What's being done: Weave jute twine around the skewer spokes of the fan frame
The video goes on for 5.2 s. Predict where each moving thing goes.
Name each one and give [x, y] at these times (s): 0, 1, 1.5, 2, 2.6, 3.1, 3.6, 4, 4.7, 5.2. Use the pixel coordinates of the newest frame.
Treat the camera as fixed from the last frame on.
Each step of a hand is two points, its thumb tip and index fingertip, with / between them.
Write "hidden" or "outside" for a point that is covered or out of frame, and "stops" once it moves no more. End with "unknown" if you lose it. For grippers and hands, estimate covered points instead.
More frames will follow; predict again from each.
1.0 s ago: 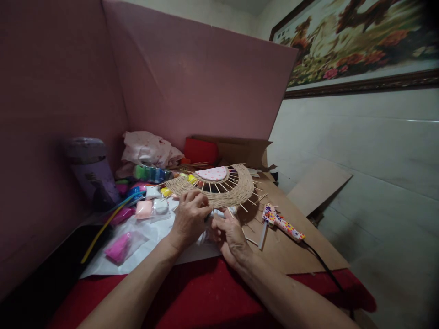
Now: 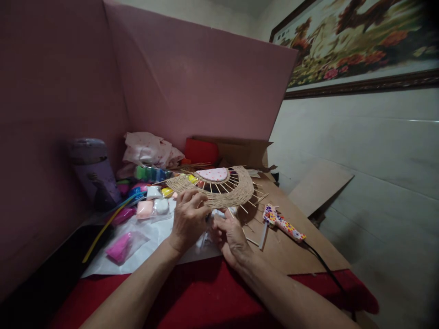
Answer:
left hand: [209, 206]/[212, 213] [211, 209]/[216, 207] [212, 209]/[216, 209] [209, 207]/[214, 211] [213, 212]/[218, 211] [212, 210]/[217, 211] [210, 209]/[216, 210] [190, 205]/[191, 199] [198, 198]/[199, 196] [207, 205]/[212, 207]
right hand: [213, 215]/[216, 208] [214, 214]/[216, 209] [212, 217]/[216, 209] [213, 215]/[215, 207] [211, 220]/[217, 208] [212, 220]/[217, 207] [212, 219]/[216, 209] [215, 215]/[217, 208] [221, 211]/[221, 211] [225, 205]/[219, 218]

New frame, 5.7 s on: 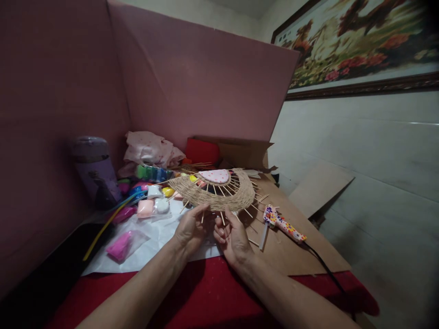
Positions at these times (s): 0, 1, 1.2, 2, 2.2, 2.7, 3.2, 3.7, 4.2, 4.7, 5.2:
semicircular jute and skewer fan: [215, 190] [217, 191] [217, 183] [205, 185] stops
left hand: [210, 206]/[212, 208] [209, 207]/[209, 211] [205, 202]/[210, 202] [185, 199]/[179, 196] [198, 200]/[199, 197] [211, 208]/[208, 211] [208, 206]/[207, 209] [208, 206]/[207, 209] [207, 204]/[207, 207] stops
right hand: [228, 205]/[223, 216] [220, 208]/[215, 216] [223, 207]/[215, 216] [213, 214]/[214, 216] [214, 214]/[215, 216] [211, 213]/[212, 220] [210, 214]/[211, 220] [210, 214]/[212, 220] [210, 215]/[212, 222] [226, 216]/[224, 222] [282, 228]/[275, 214]

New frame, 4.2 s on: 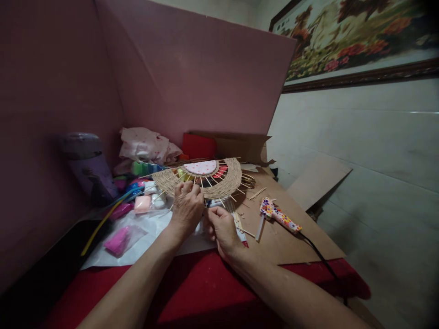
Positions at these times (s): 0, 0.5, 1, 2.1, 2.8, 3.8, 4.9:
floral hot glue gun: [279, 216] [279, 216] [272, 212] [229, 202] [223, 201] [225, 202] [227, 202]
right hand: [205, 208]/[208, 215] [221, 209]/[219, 215] [277, 220]/[272, 207] [224, 209]/[226, 221] [247, 218]/[223, 210] [218, 208]/[211, 213] [222, 207]/[222, 216]

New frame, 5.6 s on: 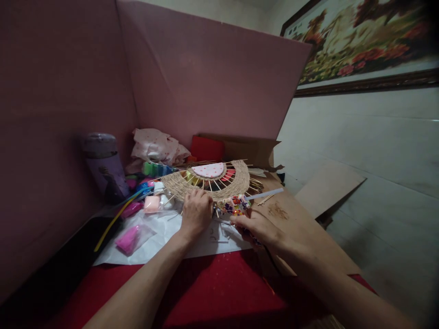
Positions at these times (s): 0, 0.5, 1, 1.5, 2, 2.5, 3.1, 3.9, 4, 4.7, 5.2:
floral hot glue gun: [239, 209] [255, 199] [283, 213] [290, 221] stops
left hand: [211, 201]/[211, 204] [211, 201]/[211, 204] [211, 200]/[211, 204] [211, 200]/[212, 204] [211, 200]/[211, 203] [214, 202]/[213, 203] [215, 205]/[213, 207] [217, 207]/[214, 210] [218, 208]/[214, 211] [202, 198]/[207, 194] [233, 223]/[227, 241]
right hand: [237, 216]/[244, 222] [248, 203]/[253, 217] [285, 214]/[280, 210] [242, 222]/[236, 227] [212, 210]/[214, 216] [218, 206]/[219, 218] [218, 207]/[219, 219] [218, 201]/[217, 204] [217, 202]/[218, 205] [223, 198]/[219, 204] [221, 197]/[218, 207]

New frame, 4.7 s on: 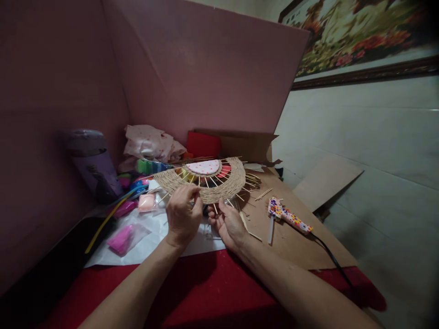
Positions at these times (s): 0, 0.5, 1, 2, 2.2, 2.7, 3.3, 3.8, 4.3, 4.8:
left hand: [197, 195]/[202, 191] [229, 220]/[223, 238] [224, 215]/[224, 241] [200, 202]/[206, 207] [200, 205]/[203, 205] [204, 197]/[204, 202] [207, 198]/[204, 201] stops
right hand: [219, 194]/[215, 201] [216, 194]/[214, 204] [213, 197]/[214, 205] [225, 194]/[211, 204] [221, 196]/[216, 204] [220, 202]/[217, 206] [219, 204]/[216, 208] [219, 204]/[217, 208] [219, 204]/[217, 209] [224, 209]/[222, 213]

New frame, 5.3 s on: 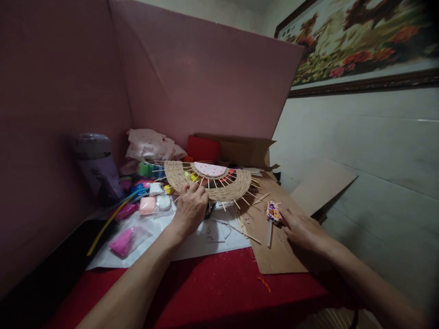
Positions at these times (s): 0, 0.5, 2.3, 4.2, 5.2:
floral hot glue gun: [277, 214] [277, 212] [230, 205] [281, 205] [285, 217]
right hand: [287, 222]/[279, 214] [286, 221]/[281, 220] [225, 215]/[233, 221] [276, 209]/[279, 212] [221, 196]/[213, 206]

